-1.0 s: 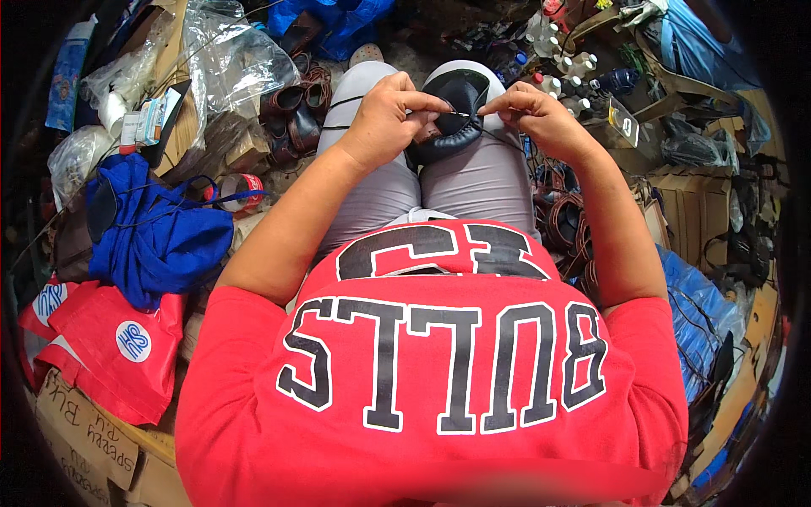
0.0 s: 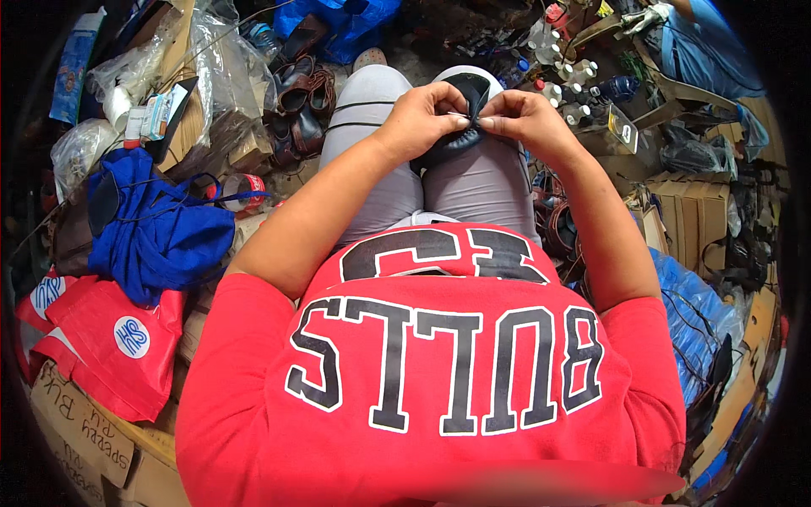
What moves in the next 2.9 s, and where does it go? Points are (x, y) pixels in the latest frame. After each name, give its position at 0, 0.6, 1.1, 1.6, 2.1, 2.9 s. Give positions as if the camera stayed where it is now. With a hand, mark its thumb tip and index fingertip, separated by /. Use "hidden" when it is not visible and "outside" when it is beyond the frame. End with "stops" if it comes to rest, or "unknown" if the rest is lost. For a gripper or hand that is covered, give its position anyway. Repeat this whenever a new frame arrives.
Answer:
black stitching cord: (473, 119) (492, 128) (489, 118) (458, 113) (468, 137) (471, 119)
left hand: (463, 124)/(466, 111) (448, 118)/(447, 116) (452, 118)/(456, 112) (318, 112)/(319, 108) (471, 202)/(467, 211) (380, 122)/(390, 82)
right hand: (485, 123)/(480, 115) (514, 142)/(516, 140) (521, 109)/(521, 101) (588, 107)/(583, 106) (564, 116)/(526, 146) (547, 147)/(542, 120)

